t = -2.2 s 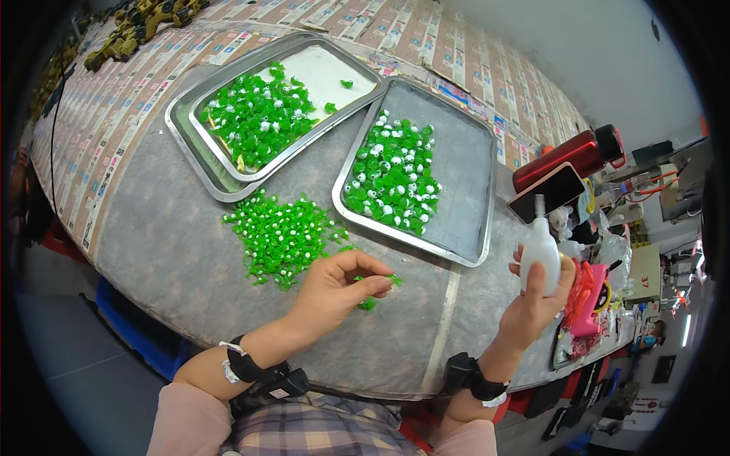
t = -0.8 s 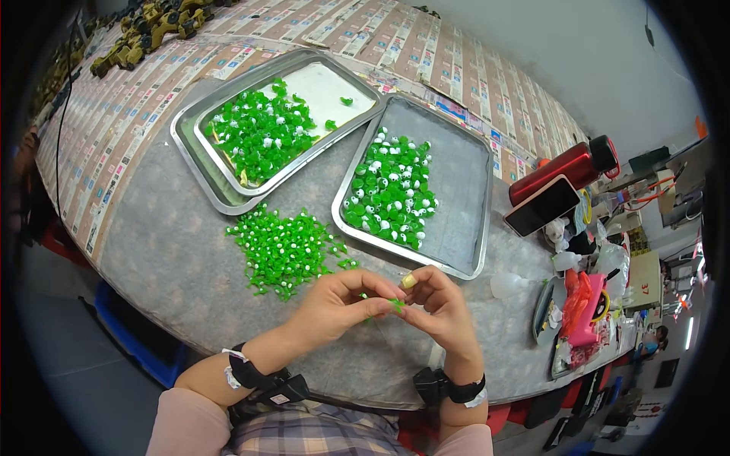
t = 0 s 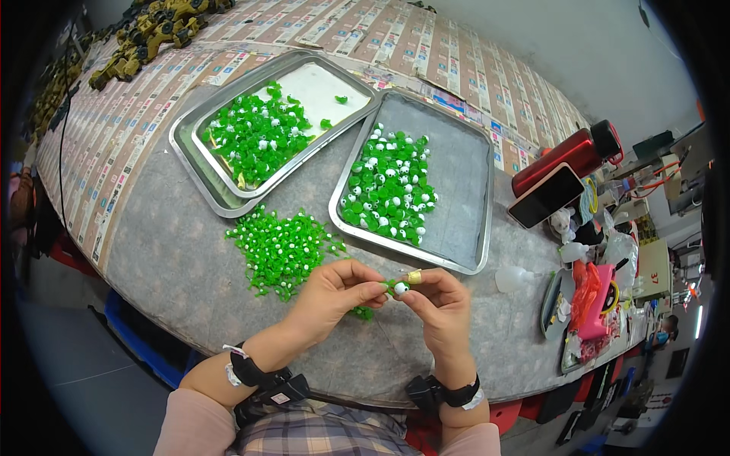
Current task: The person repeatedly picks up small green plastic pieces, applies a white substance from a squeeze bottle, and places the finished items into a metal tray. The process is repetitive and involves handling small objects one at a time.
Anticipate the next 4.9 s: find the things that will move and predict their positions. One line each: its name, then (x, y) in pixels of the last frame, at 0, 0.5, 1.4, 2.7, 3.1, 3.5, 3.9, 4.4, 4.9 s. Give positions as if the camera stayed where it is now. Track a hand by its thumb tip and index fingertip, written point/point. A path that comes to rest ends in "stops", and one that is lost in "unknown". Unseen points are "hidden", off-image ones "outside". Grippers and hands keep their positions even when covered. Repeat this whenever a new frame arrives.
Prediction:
white squeeze bottle: (512, 279) (512, 279) (512, 279) (533, 276) (514, 304) (477, 309) (474, 308) (485, 311) (475, 310)
left hand: (377, 286)/(382, 282) (380, 299)/(379, 291) (308, 181)/(306, 152) (379, 281)/(384, 275) (383, 286)/(389, 281) (385, 287)/(388, 287) (385, 287)/(388, 287) (385, 289)/(388, 289) (384, 294)/(386, 285)
right hand: (405, 294)/(410, 278) (400, 296)/(396, 277) (384, 302)/(389, 295) (522, 277)/(536, 262) (506, 328)/(532, 279) (461, 329)/(495, 284) (437, 322)/(489, 283) (471, 327)/(509, 285) (463, 324)/(487, 288)

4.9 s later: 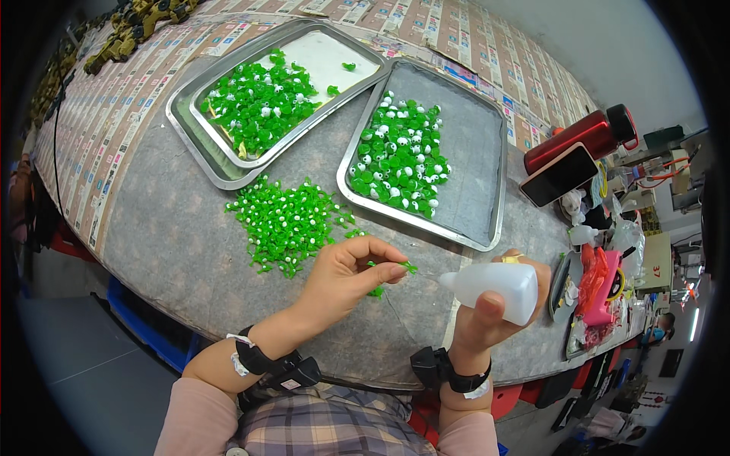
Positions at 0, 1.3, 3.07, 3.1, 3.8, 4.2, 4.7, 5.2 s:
white squeeze bottle: (496, 290) (537, 263) stops
small green plastic stem piece: (408, 268) (402, 260) (403, 268) (404, 268) (377, 223) hidden hidden hidden
green and white plastic eyeball piece: hidden (446, 167) (412, 268) (412, 268) (385, 223) hidden hidden hidden
left hand: (397, 271)/(399, 261) (393, 260)/(395, 254) (395, 272)/(396, 267) (395, 273)/(397, 268) (367, 233)/(369, 224) (338, 212)/(340, 199) (390, 293)/(393, 280) (405, 295)/(419, 277)
right hand: (488, 306)/(508, 267) (448, 172)/(454, 170) (418, 275)/(419, 257) (418, 275)/(419, 256) (416, 256)/(413, 241) (387, 277)/(384, 263) (441, 271)/(445, 261) (426, 294)/(426, 284)

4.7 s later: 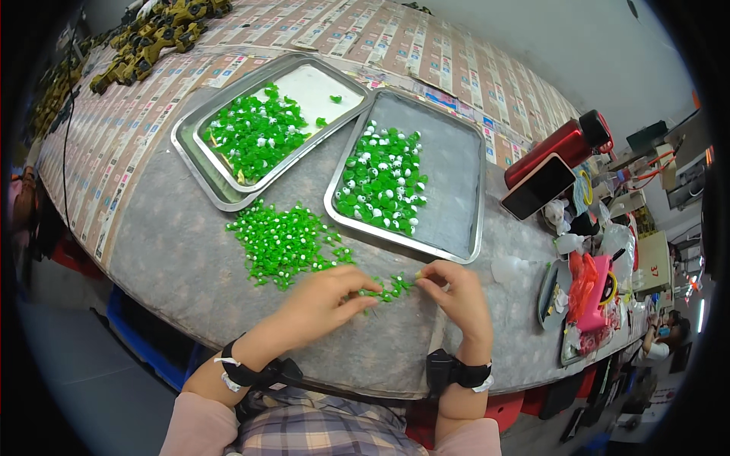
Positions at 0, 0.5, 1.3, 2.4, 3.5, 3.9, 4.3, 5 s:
white squeeze bottle: (506, 270) (506, 270) (508, 268) (451, 294) (460, 293) (510, 287) (504, 271) (496, 273)
small green plastic stem piece: hidden (398, 295) (373, 281) (379, 284) (377, 280) (378, 279) (374, 275) (376, 270)
left hand: (372, 302)/(376, 291) (385, 303)/(397, 286) (368, 284)/(372, 273) (369, 282)/(370, 279) (370, 286)/(370, 275) (371, 283)/(373, 274) (368, 277)/(371, 270) (368, 274)/(369, 268)
right hand: (423, 284)/(426, 275) (406, 303)/(406, 294) (514, 270)/(531, 258) (438, 315)/(470, 275) (444, 309)/(476, 271) (511, 291)/(530, 267) (499, 273)/(510, 258) (415, 229)/(423, 219)

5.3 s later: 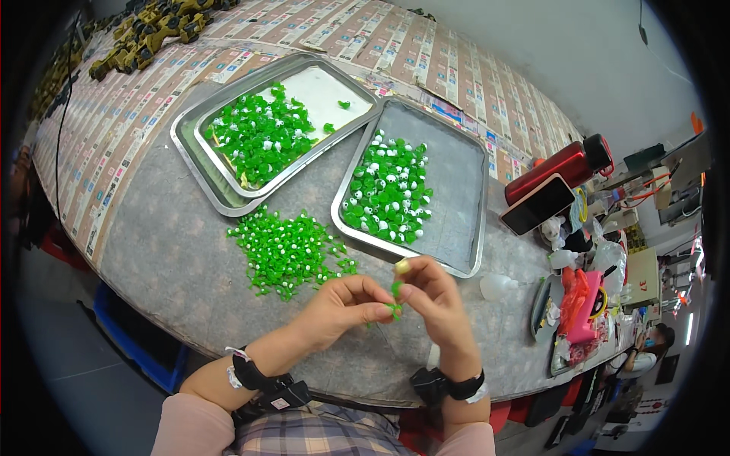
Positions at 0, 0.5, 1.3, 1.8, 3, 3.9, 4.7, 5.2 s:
white squeeze bottle: (496, 287) (496, 287) (496, 287) (496, 287) (496, 287) (496, 287) (518, 292) (484, 321)
small green plastic stem piece: (395, 309) (380, 290) (382, 291) (384, 299) hidden hidden hidden hidden
left hand: (384, 308)/(389, 302) (370, 287)/(373, 284) (375, 291)/(376, 287) (382, 304)/(377, 298) (283, 150)/(281, 138) (381, 302)/(386, 291) (376, 293)/(382, 289) (378, 294)/(381, 293)
right hand: (403, 288)/(400, 269) (394, 302)/(393, 282) (396, 299)/(398, 283) (398, 299)/(390, 286) (414, 291)/(418, 283) (404, 297)/(407, 292) (513, 302)/(515, 278) (468, 345)/(503, 302)

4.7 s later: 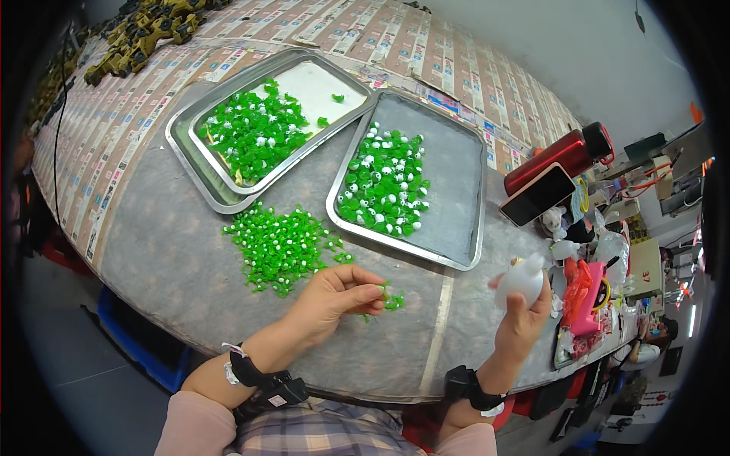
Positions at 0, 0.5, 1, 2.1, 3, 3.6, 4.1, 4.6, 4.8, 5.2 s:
white squeeze bottle: (519, 285) (483, 316) (462, 311) (465, 308) (493, 279) stops
green and white plastic eyeball piece: hidden hidden hidden hidden hidden (413, 261) (390, 291) (395, 286) (389, 286) (391, 290)
right hand: (514, 295)/(516, 270) (466, 341)/(503, 296) (427, 330)/(476, 293) (460, 321)/(479, 293) (515, 265)/(532, 252) (416, 271)/(422, 247) (399, 295)/(392, 272) (399, 295)/(406, 279) (394, 294)/(399, 279) (395, 296)/(390, 278)

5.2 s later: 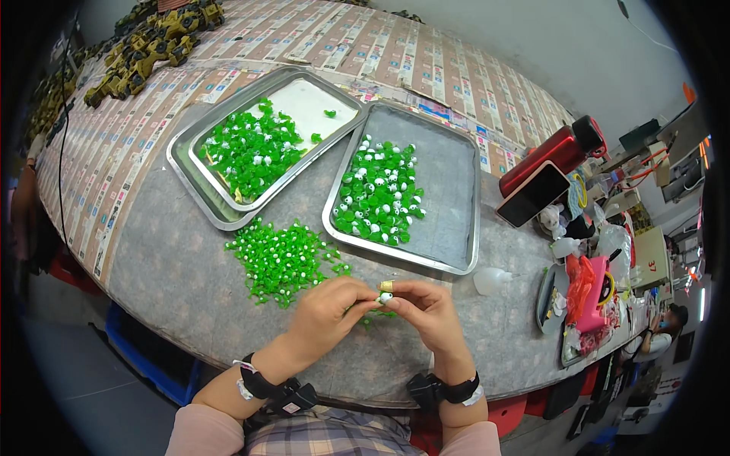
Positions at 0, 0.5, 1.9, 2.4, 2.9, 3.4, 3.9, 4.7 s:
white squeeze bottle: (489, 280) (489, 280) (489, 280) (489, 280) (511, 286) (465, 316) (447, 313) (462, 315)
small green plastic stem piece: (379, 300) (276, 154) hidden hidden hidden hidden hidden hidden
green and white plastic eyeball piece: (386, 298) (283, 155) hidden hidden hidden hidden hidden hidden
small green plastic stem piece: hidden hidden hidden (388, 315) (380, 306) (376, 301) stops
left hand: (374, 305)/(370, 297) (278, 170)/(273, 155) (388, 331)/(401, 317) (378, 321)/(391, 309) (371, 308)/(377, 303) (366, 301)/(368, 300) stops
right hand: (390, 303)/(384, 286) (415, 288)/(417, 282) (404, 328)/(407, 315) (532, 288)/(549, 279) (507, 292)/(512, 267) (449, 342)/(482, 293) (436, 336)/(463, 292) (454, 332)/(478, 290)

